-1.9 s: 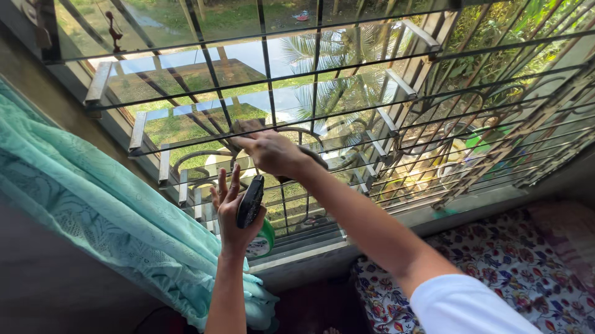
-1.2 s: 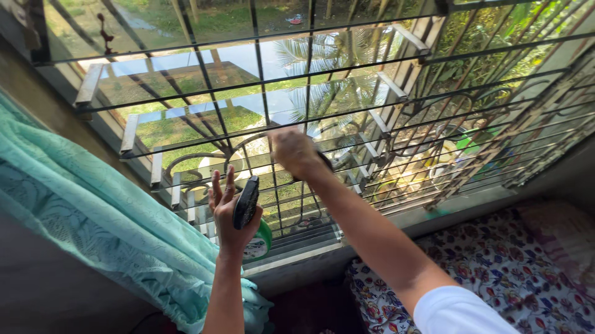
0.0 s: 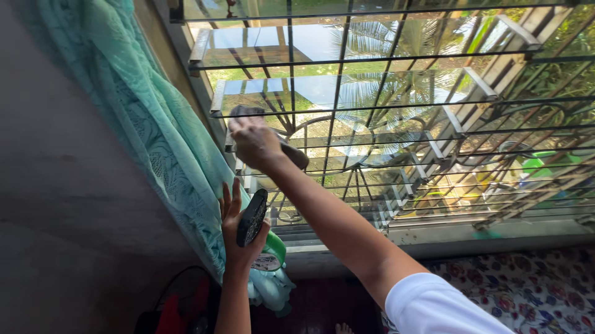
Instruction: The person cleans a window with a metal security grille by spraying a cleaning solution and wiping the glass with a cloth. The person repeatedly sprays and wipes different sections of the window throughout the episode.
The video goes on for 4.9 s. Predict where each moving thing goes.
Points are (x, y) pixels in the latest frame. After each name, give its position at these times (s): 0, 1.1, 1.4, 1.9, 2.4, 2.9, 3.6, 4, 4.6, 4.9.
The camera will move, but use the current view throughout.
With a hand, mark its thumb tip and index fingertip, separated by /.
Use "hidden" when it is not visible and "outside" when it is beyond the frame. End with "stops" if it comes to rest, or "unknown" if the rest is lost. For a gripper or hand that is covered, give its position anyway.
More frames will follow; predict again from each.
green spray bottle with black trigger: (260, 238) (260, 241) (284, 243) (288, 239) (274, 242) (275, 238) (272, 234) (304, 219) (350, 206) (345, 208)
dark grey and yellow cloth: (265, 137) (262, 161) (322, 192) (365, 141) (302, 131) (372, 154) (280, 122) (323, 144) (409, 153) (427, 154)
left hand: (264, 219)/(264, 207) (264, 222)/(263, 205) (291, 224)/(293, 205) (296, 223)/(301, 204) (281, 226)/(284, 203) (280, 221)/(284, 203) (277, 215)/(278, 197) (311, 201)/(311, 182) (358, 188)/(361, 174) (352, 189)/(355, 174)
right hand: (238, 137)/(237, 125) (258, 167)/(233, 161) (326, 172)/(314, 158) (377, 129)/(381, 115) (293, 131)/(287, 123) (360, 131)/(347, 124) (272, 131)/(267, 132) (329, 146)/(301, 137) (408, 128)/(401, 125) (424, 127)/(413, 125)

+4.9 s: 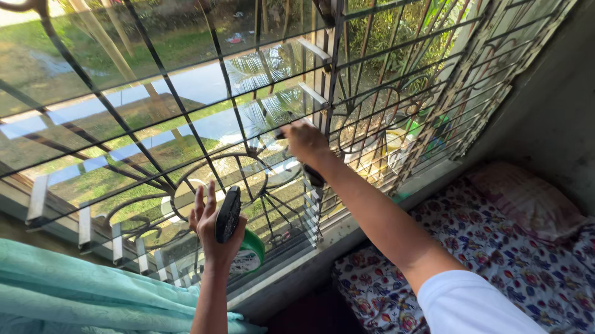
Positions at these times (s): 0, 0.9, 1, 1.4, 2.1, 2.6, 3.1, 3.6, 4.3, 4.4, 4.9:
green spray bottle with black trigger: (239, 237) (241, 239) (242, 239) (240, 237) (236, 242) (215, 249) (157, 289) (190, 266) (204, 242) (193, 237) (167, 235)
dark grey and yellow cloth: (305, 158) (309, 148) (311, 152) (307, 146) (298, 154) (270, 161) (145, 185) (217, 186) (344, 150) (313, 134) (192, 167)
left hand: (240, 217)/(238, 202) (244, 219)/(242, 206) (244, 218)/(241, 207) (244, 220)/(243, 207) (242, 222)/(240, 210) (211, 227)/(210, 209) (150, 267)/(140, 244) (186, 244)/(175, 221) (200, 216)/(197, 199) (192, 212)/(189, 194) (166, 213)/(163, 197)
right hand: (293, 137)/(284, 137) (294, 132)/(296, 135) (303, 144)/(302, 132) (296, 126)/(298, 128) (283, 141)/(276, 137) (253, 151)/(256, 151) (132, 204)/(134, 195) (228, 196)/(194, 193) (330, 121)/(326, 105) (300, 110)/(297, 95) (140, 153)/(129, 141)

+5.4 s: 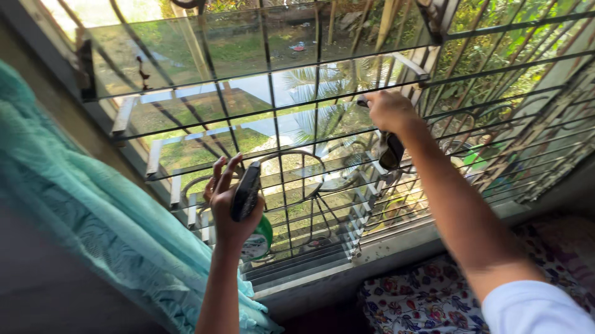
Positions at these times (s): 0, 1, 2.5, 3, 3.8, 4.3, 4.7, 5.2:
green spray bottle with black trigger: (252, 218) (251, 218) (199, 263) (246, 229) (258, 189) (246, 168) (250, 155) (249, 156)
dark grey and yellow cloth: (389, 139) (373, 143) (170, 165) (323, 134) (393, 102) (363, 99) (353, 104) (314, 115)
left hand: (256, 197)/(255, 185) (256, 195)/(256, 179) (197, 236)/(195, 212) (250, 202)/(250, 181) (265, 160)/(264, 145) (248, 137)/(244, 100) (251, 123)/(251, 87) (248, 129)/(248, 92)
right hand: (367, 103)/(363, 96) (359, 109)/(359, 106) (189, 178)/(153, 167) (336, 141)/(307, 124) (391, 83)/(386, 64) (356, 75)/(353, 57) (339, 69)/(335, 61) (290, 71)/(278, 68)

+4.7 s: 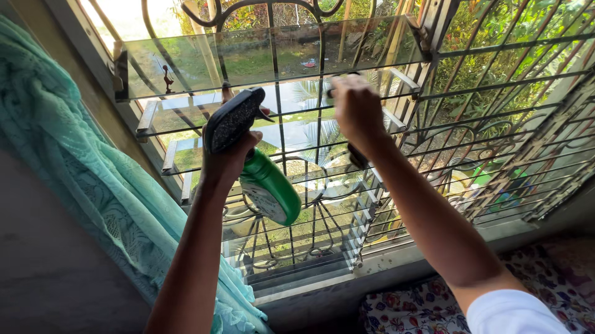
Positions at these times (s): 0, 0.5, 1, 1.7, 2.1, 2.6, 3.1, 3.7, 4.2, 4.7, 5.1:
green spray bottle with black trigger: (256, 164) (254, 165) (261, 167) (263, 170) (240, 179) (188, 203) (175, 209) (178, 207) (200, 202) (215, 198) (209, 202)
dark grey and yellow cloth: (351, 121) (315, 130) (343, 130) (378, 119) (272, 132) (219, 130) (183, 132) (183, 134) (246, 122) (378, 97) (278, 104)
left hand: (257, 136)/(258, 105) (254, 141)/(255, 110) (261, 140)/(258, 106) (263, 141)/(261, 103) (241, 151)/(234, 118) (187, 172)/(163, 132) (167, 177)/(146, 141) (173, 176)/(172, 163) (194, 174)/(175, 136) (211, 170)/(180, 129) (210, 177)/(192, 139)
right hand: (338, 90)/(335, 82) (294, 92)/(283, 89) (318, 92)/(319, 79) (358, 84)/(365, 91) (229, 93)/(239, 97) (185, 130)/(152, 99) (174, 125)/(145, 96) (168, 126)/(127, 96) (235, 124)/(214, 109) (369, 101)/(368, 77) (271, 122)/(266, 93)

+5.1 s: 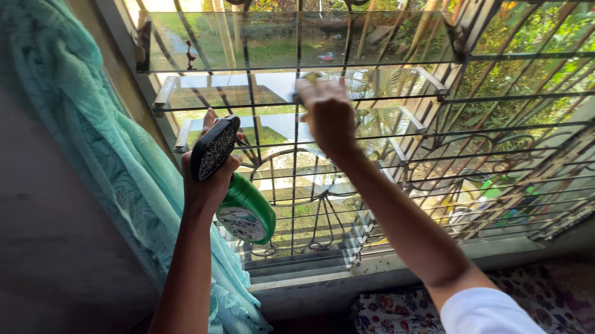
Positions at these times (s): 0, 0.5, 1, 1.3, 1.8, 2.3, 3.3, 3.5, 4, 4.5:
green spray bottle with black trigger: (233, 185) (197, 191) (230, 183) (247, 182) (272, 175) (270, 173) (234, 172) (248, 166) (261, 163) (257, 170)
dark grey and yellow cloth: (311, 93) (187, 90) (354, 95) (415, 91) (356, 107) (416, 83) (284, 80) (371, 85) (366, 71) (379, 78)
left hand: (237, 159)/(223, 118) (196, 165)/(188, 132) (232, 157)/(225, 120) (252, 151)/(243, 115) (278, 150)/(276, 115) (275, 146)/(279, 120) (234, 145)/(237, 120) (254, 140)/(256, 115) (268, 133)/(273, 111) (262, 138)/(263, 110)
right hand: (300, 110)/(300, 80) (187, 102)/(172, 82) (347, 93)/(345, 80) (409, 100)/(417, 75) (346, 113)/(344, 89) (432, 28)/(437, 10) (281, 62)/(245, 37) (355, 48)/(343, 24) (358, 16)/(360, 2) (361, 27)/(353, 3)

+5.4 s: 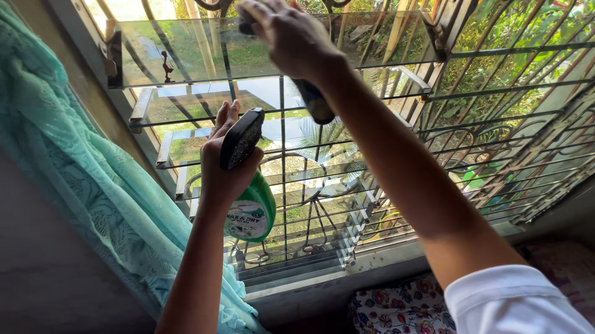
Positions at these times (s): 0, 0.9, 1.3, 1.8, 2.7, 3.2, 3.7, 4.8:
green spray bottle with black trigger: (249, 180) (199, 186) (177, 192) (174, 190) (257, 172) (256, 175) (249, 179) (255, 166)
dark grey and yellow cloth: (293, 70) (199, 57) (170, 75) (170, 38) (323, 50) (346, 66) (400, 76) (331, 73)
tinted glass louver slat: (277, 46) (277, 46) (277, 46) (277, 46) (296, 39) (293, 40) stops
left hand: (255, 149)/(255, 122) (198, 156)/(197, 123) (170, 161)/(144, 112) (169, 157)/(150, 114) (265, 148)/(268, 130) (262, 145)/(264, 123) (259, 146)/(263, 123) (266, 134)/(270, 115)
right hand: (260, 25)/outside (185, 36)/(160, 13) (192, 79)/(144, 72) (141, 29)/outside (334, 62)/(302, 16) (336, 52)/(300, 22) (380, 62)/(353, 30) (306, 62)/(275, 30)

